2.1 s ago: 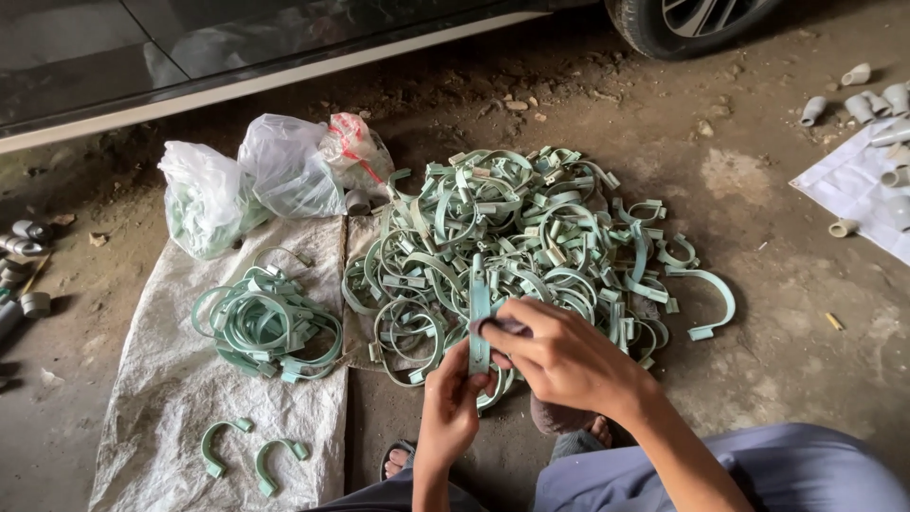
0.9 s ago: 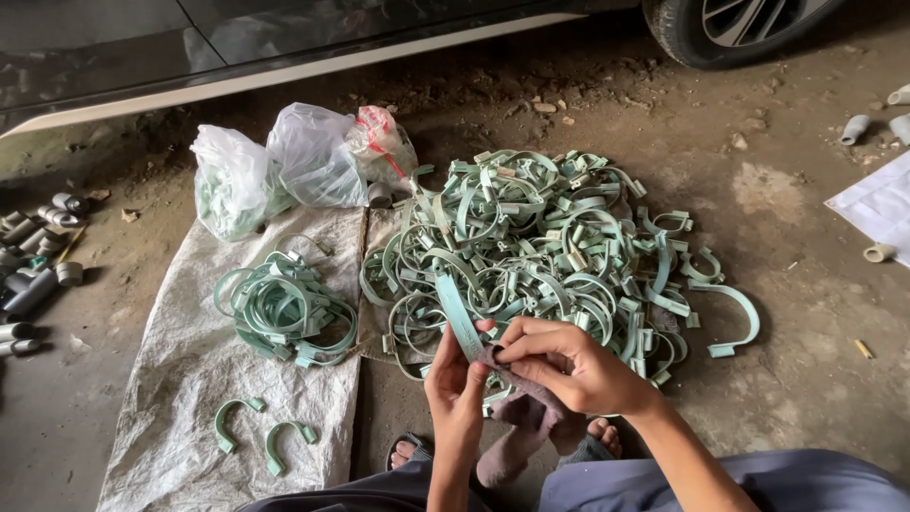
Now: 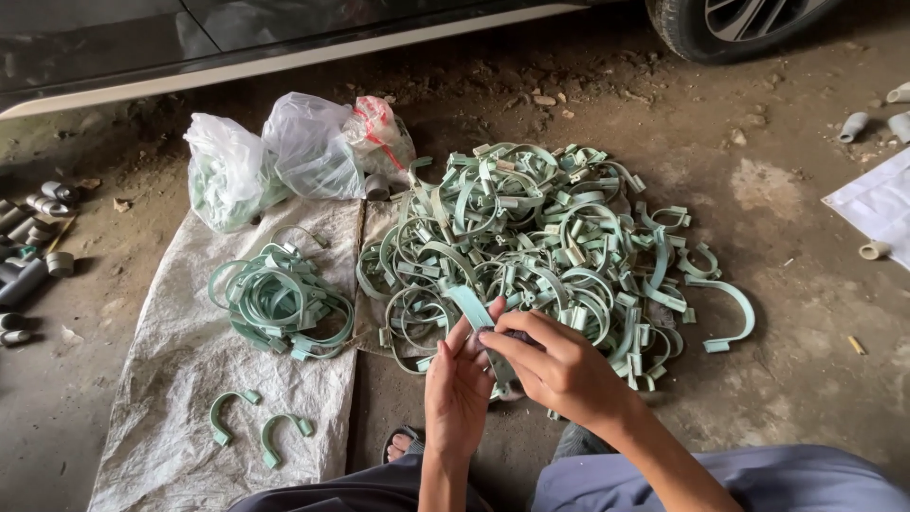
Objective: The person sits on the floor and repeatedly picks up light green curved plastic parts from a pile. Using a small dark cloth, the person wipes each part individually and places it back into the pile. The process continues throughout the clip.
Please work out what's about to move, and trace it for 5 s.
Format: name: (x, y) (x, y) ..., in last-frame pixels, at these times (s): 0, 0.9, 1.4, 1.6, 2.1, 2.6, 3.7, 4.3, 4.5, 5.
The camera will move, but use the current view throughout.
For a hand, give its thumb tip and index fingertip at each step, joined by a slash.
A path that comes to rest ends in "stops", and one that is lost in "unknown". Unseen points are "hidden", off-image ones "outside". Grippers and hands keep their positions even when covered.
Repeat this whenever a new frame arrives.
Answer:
light green curved plastic clamp: (481, 324) (456, 329) (434, 341) (429, 338) (436, 345) (428, 348) (521, 315) (557, 361) (540, 333) (568, 322)
small dark mauve cloth: (529, 348) (500, 388) (509, 369) (480, 374) (523, 368) (554, 354) (560, 359) (550, 339) (570, 315) (623, 342)
left hand: (444, 343)/(476, 312) (458, 343)/(455, 301) (410, 343)/(407, 306) (408, 344)/(406, 313) (403, 348)/(398, 320) (415, 347)/(396, 309) (488, 370)/(511, 341) (509, 374)/(543, 360) (507, 341)/(501, 305) (560, 380)/(567, 393)
right hand: (503, 342)/(484, 331) (487, 355)/(469, 342) (499, 350)/(484, 328) (473, 363)/(472, 348) (487, 336)/(489, 332) (535, 306)/(528, 286) (550, 297)/(547, 287) (533, 290)/(531, 280) (577, 273)/(572, 265) (614, 265)/(598, 259)

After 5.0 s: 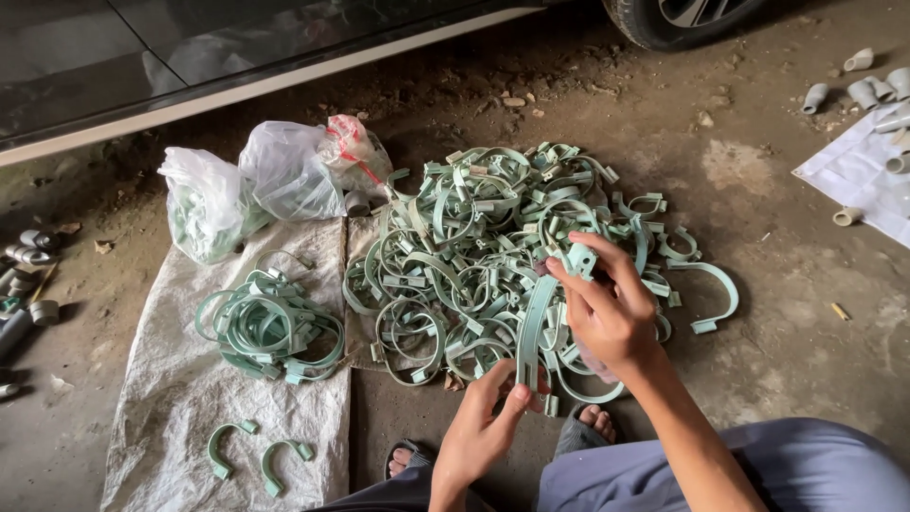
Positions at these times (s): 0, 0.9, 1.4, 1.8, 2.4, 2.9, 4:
light green curved plastic clamp: (532, 324) (478, 303) (484, 301) (487, 305) (495, 302) (497, 310) (472, 315)
small dark mauve cloth: (586, 338) (525, 391) (526, 375) (523, 347) (532, 315) (536, 344) (513, 347)
left hand: (528, 383)/(541, 394) (485, 384)/(468, 343) (488, 385)/(478, 346) (482, 368)/(495, 367) (499, 364)/(500, 381) (509, 376)/(496, 391) (481, 364)/(492, 369)
right hand: (571, 263)/(553, 259) (483, 348)/(468, 325) (487, 318)/(475, 309) (487, 327)/(482, 322) (515, 278)/(528, 264) (507, 296)/(510, 299) (482, 347)/(473, 336)

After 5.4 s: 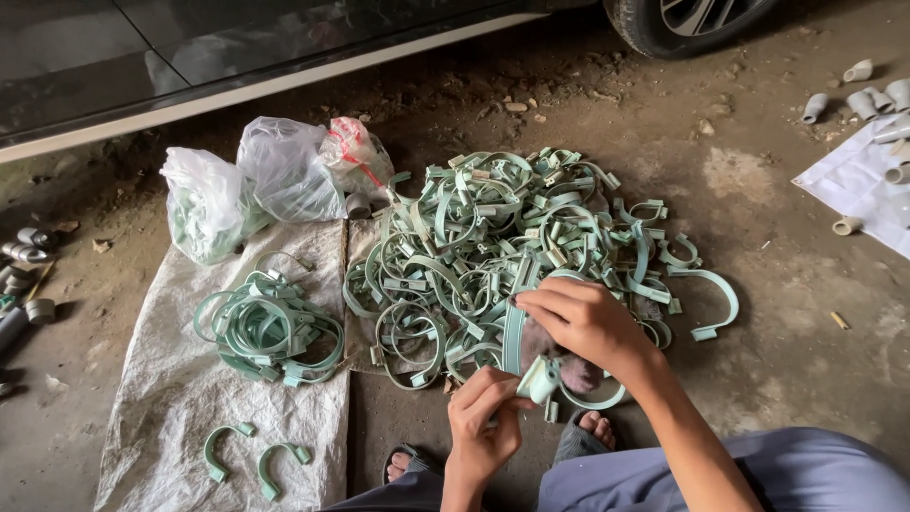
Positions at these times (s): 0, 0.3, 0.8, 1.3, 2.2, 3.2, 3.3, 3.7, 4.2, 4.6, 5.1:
light green curved plastic clamp: (513, 353) (525, 351) (495, 359) (495, 359) (487, 357) (487, 356) (484, 357) (488, 359) (476, 358) (481, 361) (442, 370)
small dark mauve cloth: (557, 356) (571, 313) (557, 389) (542, 383) (542, 381) (520, 389) (523, 395) (537, 400) (519, 401) (522, 394) (534, 374)
left hand: (515, 388)/(528, 396) (526, 386)/(524, 389) (480, 371)/(504, 387) (485, 371)/(504, 389) (475, 366)/(496, 377) (474, 366)/(496, 368) (469, 363)/(494, 369) (474, 364)/(496, 379) (466, 368)/(491, 369) (471, 371)/(498, 373) (491, 369)/(489, 349)
right hand: (530, 312)/(519, 298) (565, 262)/(565, 255) (517, 326)/(519, 312) (518, 322)/(520, 317) (517, 327)/(514, 302) (508, 340)/(501, 333) (504, 339)/(501, 333) (508, 330)/(507, 319) (493, 349)/(489, 335) (496, 348)/(494, 333) (542, 321)/(536, 310)

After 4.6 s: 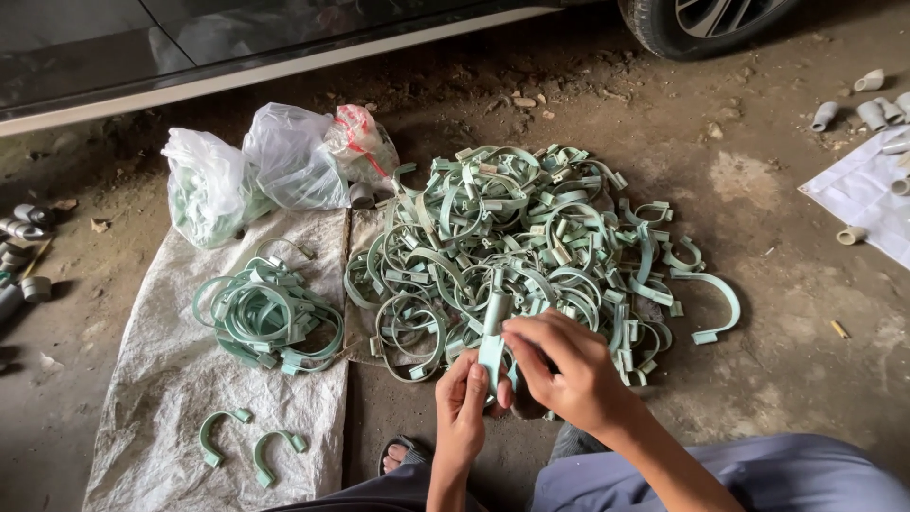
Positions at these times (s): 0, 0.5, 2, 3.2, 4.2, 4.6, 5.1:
light green curved plastic clamp: (491, 356) (449, 364) (446, 368) (442, 368) (441, 339) (510, 314) (509, 327)
small dark mauve cloth: (535, 391) (549, 371) (539, 372) (541, 392) (555, 358) (535, 332) (533, 342)
left hand: (480, 366)/(507, 369) (499, 364)/(497, 344) (502, 358)/(503, 345) (495, 357)/(496, 342) (476, 351)/(492, 342) (490, 377)/(530, 365) (508, 351)/(530, 348)
right hand: (509, 343)/(507, 328) (558, 318)/(553, 306) (539, 323)/(534, 320) (521, 320)/(509, 325) (593, 289)/(586, 276) (522, 307)/(520, 303) (522, 303)/(521, 306)

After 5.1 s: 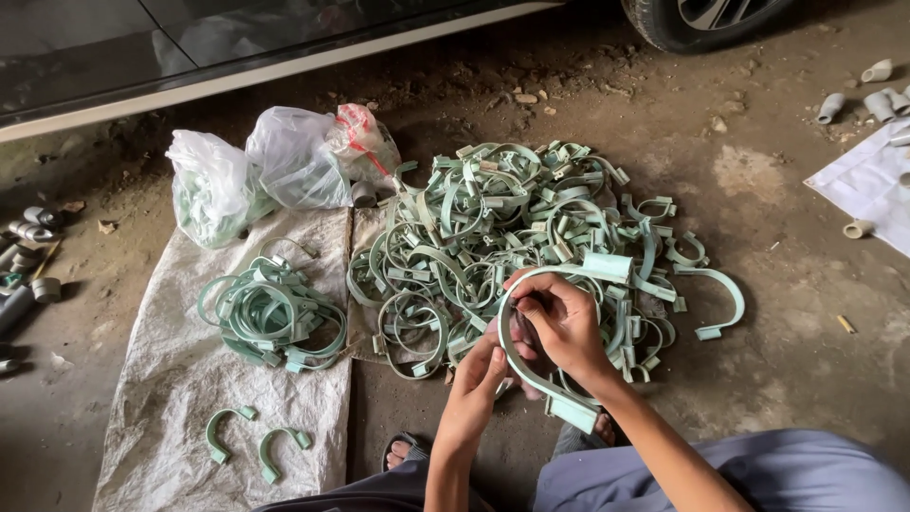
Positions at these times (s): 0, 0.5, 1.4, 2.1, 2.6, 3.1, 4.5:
light green curved plastic clamp: (505, 324) (461, 330) (465, 339) (407, 359) (398, 386) (403, 393) (393, 387)
small dark mauve cloth: (529, 338) (509, 381) (510, 409) (519, 372) (525, 378) (518, 382) (480, 396)
left hand: (504, 348)/(526, 345) (466, 347)/(466, 364) (466, 352)/(470, 366) (430, 368)/(428, 352) (449, 387)/(445, 385) (457, 386)/(445, 383) (434, 375)/(420, 373)
right hand: (518, 300)/(517, 303) (498, 347)/(493, 352) (492, 386)/(495, 396) (513, 344)/(512, 332) (516, 326)/(520, 321) (521, 320)/(520, 307) (476, 366)/(471, 349)

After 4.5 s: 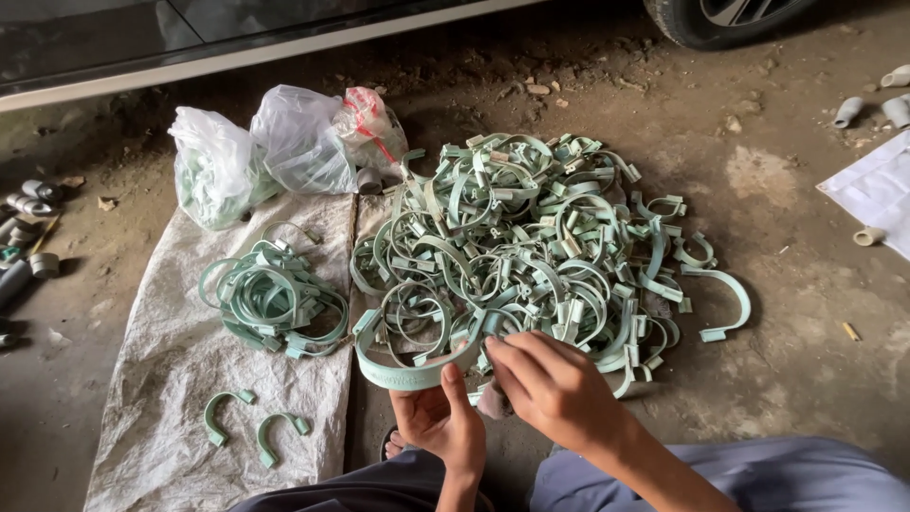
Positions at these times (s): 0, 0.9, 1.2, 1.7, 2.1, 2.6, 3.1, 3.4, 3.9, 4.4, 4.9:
light green curved plastic clamp: (405, 378) (415, 382) (401, 358) (456, 329) (462, 327) (460, 314) (505, 304) (510, 311) (527, 310) (512, 306) (515, 309)
small dark mauve cloth: (498, 393) (510, 378) (511, 378) (511, 368) (515, 379) (577, 322) (538, 388) (556, 361) (552, 375) (559, 360) (553, 363)
left hand: (448, 368)/(433, 366) (453, 377)/(449, 368) (409, 365)/(386, 331) (426, 346)/(436, 331) (441, 342)/(449, 321) (472, 334)/(478, 323) (495, 350)/(495, 319) (500, 351)/(511, 334) (496, 364)/(517, 358) (509, 352)/(521, 352) (498, 361)/(509, 361)
right hand: (493, 361)/(490, 344) (495, 345)/(510, 355) (505, 331)/(513, 329) (502, 327)/(508, 321) (501, 335)/(507, 328) (573, 288)/(572, 280) (516, 337)/(510, 320) (521, 317)/(518, 305) (547, 305)/(544, 296) (526, 319)/(526, 315) (529, 327)/(522, 322)

